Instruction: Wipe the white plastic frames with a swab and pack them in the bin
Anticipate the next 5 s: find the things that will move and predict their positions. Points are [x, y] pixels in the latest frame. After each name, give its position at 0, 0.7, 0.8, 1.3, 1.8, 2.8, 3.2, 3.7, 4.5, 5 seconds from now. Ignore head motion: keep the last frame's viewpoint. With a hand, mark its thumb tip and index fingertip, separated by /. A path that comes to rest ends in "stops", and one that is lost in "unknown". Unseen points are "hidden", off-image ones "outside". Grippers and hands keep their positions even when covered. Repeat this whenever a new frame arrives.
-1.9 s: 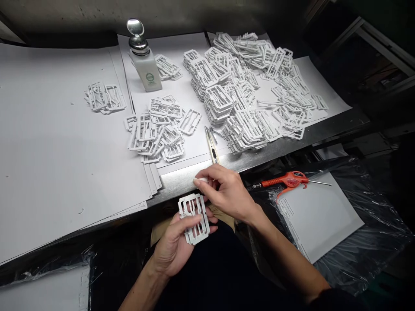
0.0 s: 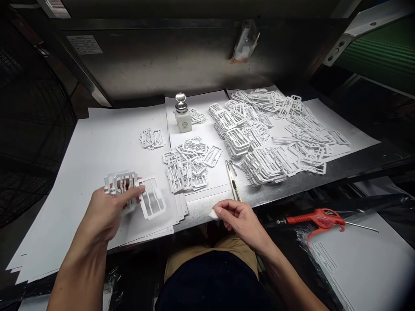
stack of white plastic frames: [121, 187] [189, 226] [191, 227] [196, 229] [198, 231] [194, 228] [193, 225] [188, 224] [224, 266] [226, 263]
white cotton swab: [213, 213] [239, 227] [242, 229] [240, 230] [230, 225] [234, 227] [223, 248] [232, 262] hidden hidden
white plastic frame: [152, 198] [214, 250] [216, 252] [220, 258] [222, 258] [221, 250] [218, 242] [217, 235] [235, 250] [234, 246]
left hand: [149, 189]/[140, 185] [210, 230]/[206, 225] [213, 232]/[209, 227] [217, 236]/[214, 230] [219, 236]/[215, 237] [214, 230]/[212, 227] [214, 227]/[208, 227] [210, 226]/[206, 216] [235, 268]/[243, 248] [235, 265]/[242, 245]
right hand: [216, 208]/[213, 214] [241, 217]/[238, 224] [242, 216]/[240, 227] [238, 220]/[240, 228] [227, 227]/[225, 224] [232, 228]/[230, 228] [223, 252]/[220, 252] [229, 247]/[225, 252] [229, 246]/[222, 247] [232, 243]/[224, 241]

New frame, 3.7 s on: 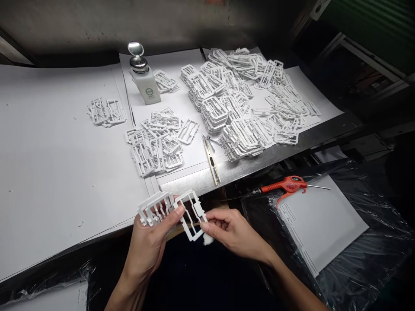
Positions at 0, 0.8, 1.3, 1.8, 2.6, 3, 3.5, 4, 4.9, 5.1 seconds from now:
stack of white plastic frames: [156, 210] [199, 243] [201, 240] [173, 223] [174, 222] [159, 224] [157, 235] [170, 243] [172, 247] [170, 246]
white cotton swab: [207, 238] hidden hidden [230, 204] [192, 192] [182, 189] [172, 193] [177, 196] [181, 199] [181, 199]
white plastic frame: [192, 215] [212, 225] [210, 222] [193, 224] [196, 217] [185, 216] [180, 216] [190, 218] stops
utility knife: [211, 161] [211, 161] [211, 161] [211, 161] [211, 161] [211, 161] [207, 163] [221, 206] [231, 214] [232, 216]
left hand: [182, 207]/[178, 198] [211, 242]/[219, 223] [210, 240]/[217, 221] [199, 226]/[193, 208] [196, 225]/[192, 203] [187, 222]/[183, 202] [187, 229]/[181, 215] [193, 233]/[192, 220] [195, 239]/[196, 228] [193, 237]/[194, 226]
right hand: [204, 225]/[202, 229] [207, 222]/[200, 224] [209, 219]/[201, 218] [224, 187]/[223, 192] [200, 186]/[201, 190] [203, 176]/[201, 177] [208, 167]/[209, 166] [215, 203]/[206, 207] [196, 243]/[212, 223] [195, 242]/[208, 221]

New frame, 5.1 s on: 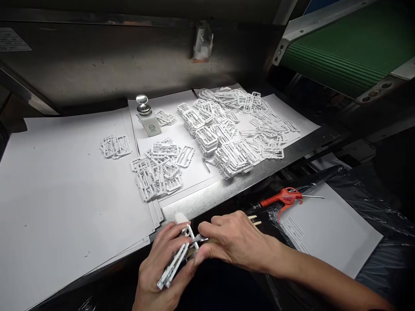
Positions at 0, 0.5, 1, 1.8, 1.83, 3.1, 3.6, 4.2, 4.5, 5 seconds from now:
stack of white plastic frames: [173, 265] [172, 264] [172, 264] [172, 263] [172, 263] [141, 258] [155, 250] [167, 243] [169, 238] [169, 236]
white cotton swab: [181, 219] [183, 219] [184, 219] [184, 217] [184, 217] [178, 222] [186, 223] [179, 228] [175, 249] [180, 272]
white plastic frame: [192, 239] [191, 240] [192, 241] [192, 240] [192, 240] [173, 253] [174, 253] [180, 255] [183, 247] [181, 242]
utility knife: [227, 232] [227, 226] [230, 226] [230, 230] [230, 230] [204, 173] [203, 181] stops
left hand: [194, 256]/[194, 244] [197, 256]/[193, 245] [195, 257]/[193, 246] [195, 256]/[194, 244] [195, 256]/[193, 244] [170, 259]/[169, 240] [161, 247]/[169, 236] [171, 231]/[184, 231] [175, 229]/[188, 224] [172, 225]/[185, 219]
right hand: [195, 259]/[207, 239] [194, 263]/[203, 231] [195, 264]/[206, 231] [197, 263]/[210, 236] [196, 263]/[210, 236] [197, 180]/[198, 164] [185, 217]/[182, 223] [184, 232]/[179, 224] [182, 249]/[176, 244] [188, 267]/[184, 268]

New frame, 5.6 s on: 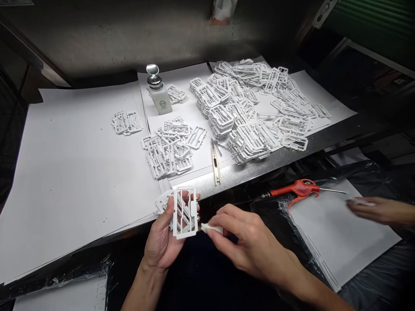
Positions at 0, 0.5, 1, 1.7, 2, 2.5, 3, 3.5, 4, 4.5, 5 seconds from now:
stack of white plastic frames: [171, 207] [176, 208] [191, 212] [192, 219] [193, 218] [191, 214] [189, 211] [188, 212] [187, 211] [185, 215] [185, 222]
white cotton swab: [211, 228] [212, 250] [214, 220] [218, 186] [211, 211] [214, 221] [198, 236] [206, 225] [192, 225] [193, 215] [183, 188]
white plastic frame: [185, 213] [191, 213] [202, 213] hidden hidden hidden hidden hidden hidden hidden hidden
left hand: [174, 199]/[187, 193] [179, 200]/[189, 194] [197, 205]/[204, 200] [189, 210]/[201, 202] [189, 208]/[194, 195] [187, 204]/[197, 194] [185, 203]/[198, 195] [178, 199]/[197, 194] [178, 199]/[195, 193] [177, 201]/[191, 194] [187, 208]/[196, 201]
right hand: [214, 232]/[208, 232] [206, 236]/[208, 239] [211, 243]/[214, 245] [215, 187]/[211, 186] [210, 212]/[204, 212] [212, 222]/[208, 225] [205, 235]/[199, 237] [206, 228]/[200, 229] [194, 228]/[191, 231] [192, 213]/[188, 216] [199, 182]/[200, 190]

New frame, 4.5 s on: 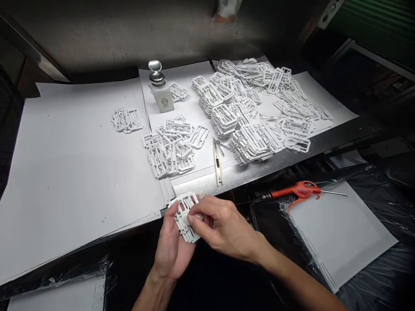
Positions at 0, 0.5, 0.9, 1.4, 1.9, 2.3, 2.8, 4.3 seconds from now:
stack of white plastic frames: [186, 216] [186, 223] [161, 224] [129, 213] [147, 217] [156, 222] [162, 220] [164, 221]
white cotton swab: [195, 217] [184, 188] [178, 171] [184, 203] [202, 197] [185, 187] [193, 183] [184, 199]
white plastic frame: hidden [157, 161] [152, 161] [151, 182] [173, 207] [185, 215] [191, 215] [192, 221]
left hand: [178, 202]/[192, 195] [188, 209]/[197, 202] [168, 213]/[171, 200] [147, 202]/[145, 190] [172, 208]/[165, 194] [180, 214]/[173, 198] [184, 214]/[174, 192] [189, 216]/[180, 196]
right hand: [194, 214]/[190, 218] [201, 182]/[201, 191] [168, 170]/[172, 172] [171, 185]/[177, 191] [202, 193]/[202, 194] [185, 189]/[180, 185] [191, 186]/[188, 180] [186, 197]/[182, 196]

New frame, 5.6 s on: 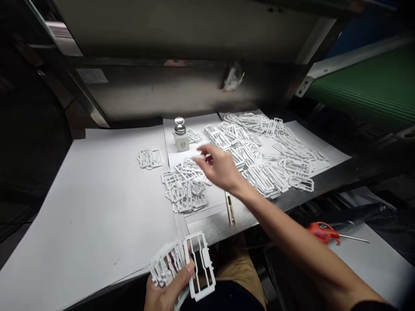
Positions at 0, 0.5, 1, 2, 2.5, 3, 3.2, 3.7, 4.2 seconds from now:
stack of white plastic frames: [169, 267] hidden hidden [199, 304] [207, 302] [207, 297] [205, 296] [200, 296] [196, 285]
white cotton swab: hidden [179, 127] [176, 125] [229, 268] [231, 274] [236, 267] [233, 267] [237, 258] [236, 261]
white plastic frame: [199, 265] hidden hidden outside outside [233, 304] [230, 300] [225, 294] [221, 287]
right hand: [198, 159]/[195, 157] [177, 126]/[182, 127] [177, 127]/[180, 127] [230, 274]/[223, 270] [235, 277]/[228, 272] [238, 273]/[231, 267] [236, 272]/[228, 267] [236, 263]/[231, 260] [238, 263]/[234, 261]

